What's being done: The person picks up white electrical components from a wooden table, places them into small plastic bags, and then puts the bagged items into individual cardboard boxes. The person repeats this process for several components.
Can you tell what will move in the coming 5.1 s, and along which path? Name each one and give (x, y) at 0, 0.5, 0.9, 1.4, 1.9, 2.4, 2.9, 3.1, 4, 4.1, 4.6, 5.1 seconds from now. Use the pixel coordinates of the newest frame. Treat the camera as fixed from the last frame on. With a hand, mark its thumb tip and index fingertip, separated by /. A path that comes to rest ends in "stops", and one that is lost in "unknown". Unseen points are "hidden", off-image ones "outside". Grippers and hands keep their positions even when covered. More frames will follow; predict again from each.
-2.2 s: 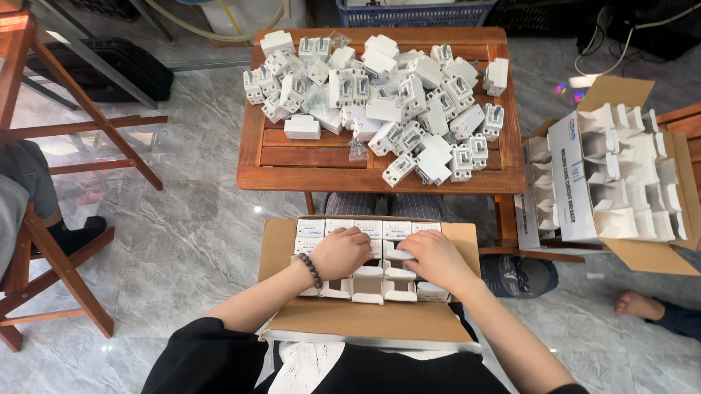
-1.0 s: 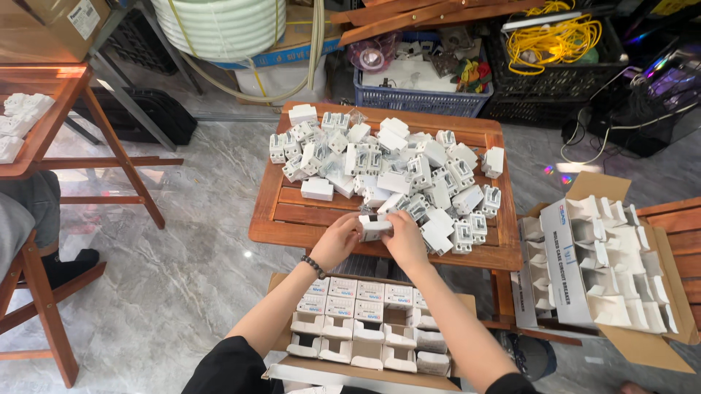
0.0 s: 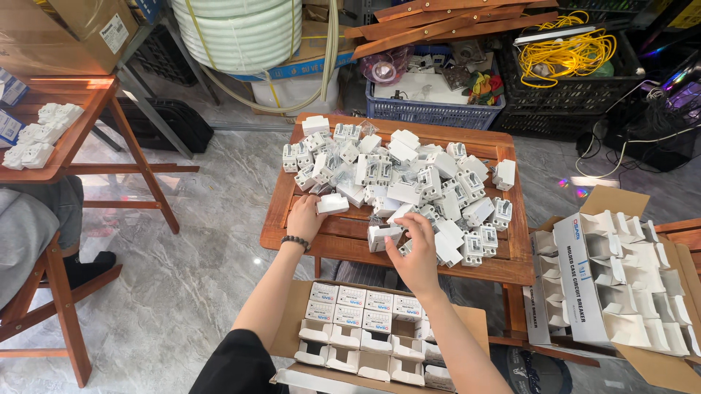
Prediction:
white circuit breaker: (332, 205) (381, 204) (418, 238) (409, 249) (420, 251) (406, 252) (412, 250) (415, 255) (406, 262) (406, 264) (406, 260) (405, 253)
left hand: (324, 216)/(317, 201) (364, 214)/(363, 209) (399, 254)/(405, 225) (413, 245)/(411, 229) (390, 248)/(421, 227) (424, 260)/(411, 224) (399, 247)/(408, 214) (390, 246)/(406, 212) (412, 275)/(411, 245) (411, 274)/(411, 247) (406, 274)/(399, 249) (404, 266)/(402, 236)
right hand: (386, 237)/(396, 222) (407, 232)/(422, 204) (410, 249)/(424, 223) (394, 257)/(402, 236) (399, 252)/(419, 244) (451, 269)/(402, 241) (421, 263)/(410, 243) (395, 258)/(416, 246) (438, 255)/(423, 241) (439, 255)/(422, 239) (424, 268)/(432, 244) (404, 267)/(427, 241)

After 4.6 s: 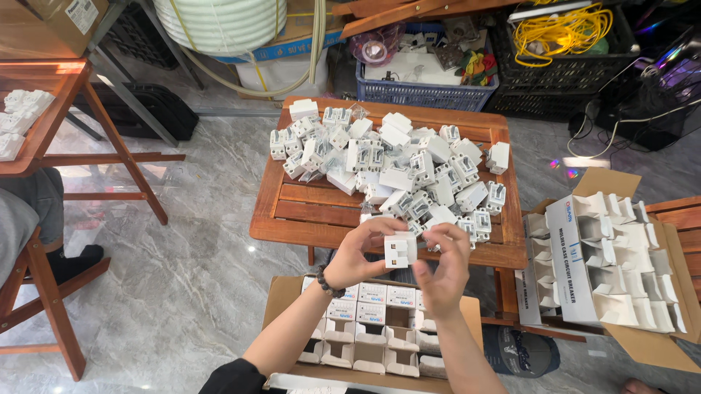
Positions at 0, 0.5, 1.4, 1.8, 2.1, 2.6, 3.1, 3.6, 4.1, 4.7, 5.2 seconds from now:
white circuit breaker: (400, 251) (399, 243) (392, 238) (394, 242) (402, 246) (397, 232) (382, 210) (388, 210) (389, 214) (366, 220) (376, 225)
left hand: (400, 264)/(393, 239) (398, 256)/(395, 225) (400, 258)/(386, 211) (397, 257)/(390, 229) (396, 257)/(393, 229) (390, 248)/(384, 216) (377, 228)/(370, 204) (381, 220)/(379, 202) (385, 224)/(378, 203) (366, 236)/(365, 207) (365, 234)/(372, 224)
right hand: (419, 258)/(426, 233) (398, 257)/(422, 230) (410, 252)/(395, 231) (407, 262)/(415, 225) (402, 266)/(427, 229) (416, 246)/(425, 217) (385, 236)/(395, 209) (379, 240)/(382, 235) (380, 242)/(382, 230) (387, 246)/(387, 242) (389, 245)/(382, 242)

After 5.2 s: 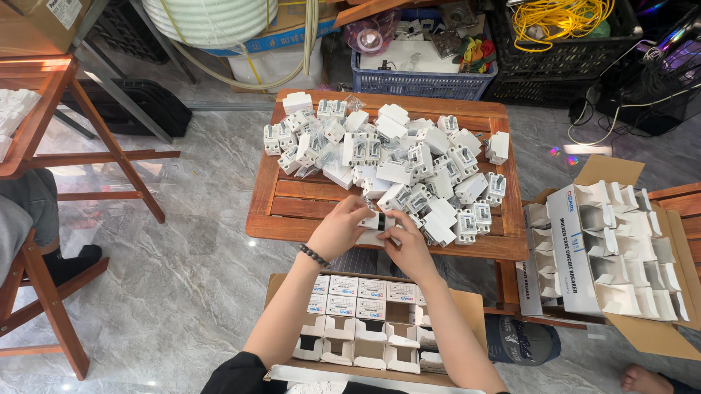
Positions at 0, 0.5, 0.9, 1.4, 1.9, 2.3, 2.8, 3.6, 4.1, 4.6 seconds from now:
small clear plastic bag of screws: hidden hidden (358, 201) (348, 199) (382, 216) (392, 215) (383, 220) (392, 230) (389, 235) (397, 231)
left hand: (362, 229)/(368, 219) (355, 213)/(370, 198) (351, 218)/(359, 212) (345, 203)/(344, 204) (372, 209)/(374, 207) (391, 229)/(381, 201) (381, 221)/(380, 217) (382, 246)/(388, 229) (384, 247)/(387, 237) (392, 246)/(393, 233)
right hand: (385, 240)/(378, 237) (387, 235)/(385, 232) (385, 231)/(388, 232) (389, 233)/(389, 218) (387, 232)/(389, 224) (396, 229)/(396, 232) (389, 231)/(397, 216) (402, 229)/(399, 229) (397, 229)/(394, 230) (408, 226)/(409, 228)

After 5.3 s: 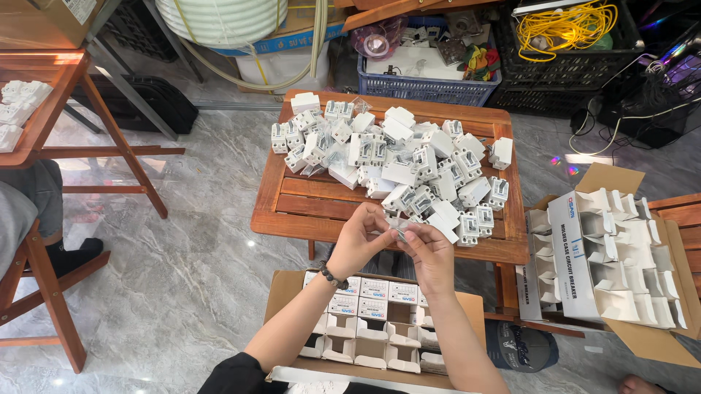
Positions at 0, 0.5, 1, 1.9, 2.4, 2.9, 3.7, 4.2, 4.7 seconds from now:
small white cardboard box: (383, 217) (383, 217) (383, 217) (382, 225) (395, 226) (383, 223) stops
small clear plastic bag of screws: (399, 230) (400, 233) (394, 233) (387, 207) hidden hidden hidden hidden hidden
left hand: (394, 232)/(389, 222) (394, 235)/(399, 230) (393, 237)/(393, 225) (383, 206)/(386, 198) (390, 224)/(393, 218) (355, 214)/(364, 196) (382, 214)/(385, 210) (382, 211)/(383, 211) (383, 220)/(382, 220)
right hand: (410, 232)/(411, 225) (408, 233)/(404, 225) (404, 235)/(401, 225) (384, 245)/(389, 226) (385, 256)/(390, 240) (386, 246)/(404, 214) (398, 225)/(400, 207) (397, 226)/(399, 209) (392, 225)/(394, 221)

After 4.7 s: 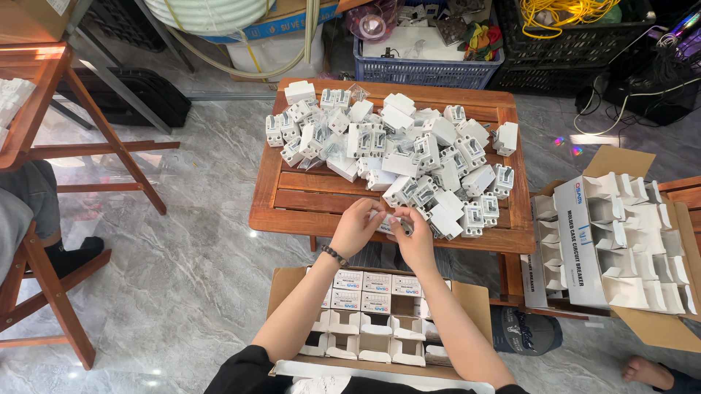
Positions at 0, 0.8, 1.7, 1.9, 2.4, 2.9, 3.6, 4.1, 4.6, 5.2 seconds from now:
small white cardboard box: (388, 222) (386, 225) (391, 239) (412, 269) (409, 302) (417, 306) (413, 312) (410, 316) stops
small white cardboard box: hidden hidden (439, 312) (439, 312) (440, 315) (443, 319) (438, 316) (379, 232) (377, 212) (376, 213)
left hand: (383, 212)/(382, 213) (382, 216)/(379, 216) (382, 250)/(382, 226) (400, 282)/(397, 251) (399, 312)/(406, 273) (416, 313)/(429, 298) (420, 324)/(433, 287) (375, 239)/(375, 218) (367, 220)/(366, 185) (326, 151)/(306, 130)
right hand: (393, 217)/(394, 213) (392, 216)/(393, 212) (414, 252)/(419, 233) (423, 306)/(425, 292) (425, 321)/(434, 317) (428, 322)/(440, 320) (432, 316)/(444, 318) (416, 308)/(415, 267) (421, 311)/(418, 286) (428, 304)/(426, 281)

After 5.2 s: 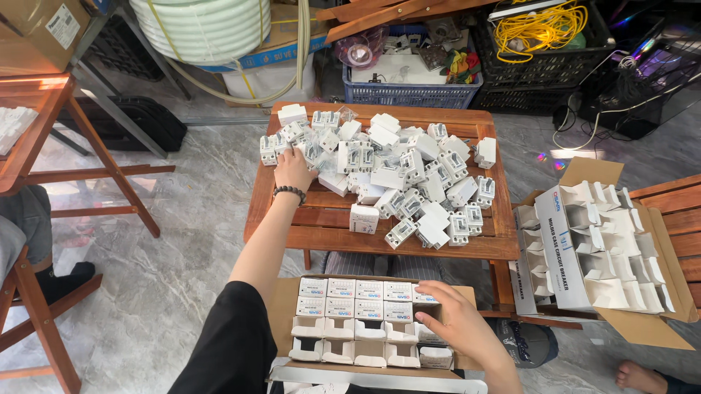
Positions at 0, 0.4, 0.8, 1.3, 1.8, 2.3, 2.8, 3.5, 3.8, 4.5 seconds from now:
white circuit breaker: (303, 150) (295, 153) (369, 203) (399, 245) (395, 250) (412, 253) (398, 249) (394, 252) (399, 252) (409, 257)
left hand: (317, 171)/(297, 151) (303, 157)/(287, 146) (362, 213)/(359, 189) (405, 257)/(400, 225) (394, 244)/(387, 236) (395, 257)/(407, 220) (414, 260)/(392, 217) (392, 245)/(387, 237) (385, 251)/(392, 231) (422, 300)/(398, 221)
right hand: (417, 313)/(415, 291) (414, 294)/(411, 269) (401, 260)/(426, 197) (398, 259)/(405, 232) (387, 260)/(391, 236) (393, 249)/(409, 242) (433, 282)/(409, 227) (417, 290)/(410, 222) (395, 278)/(409, 224) (432, 252)/(418, 248)

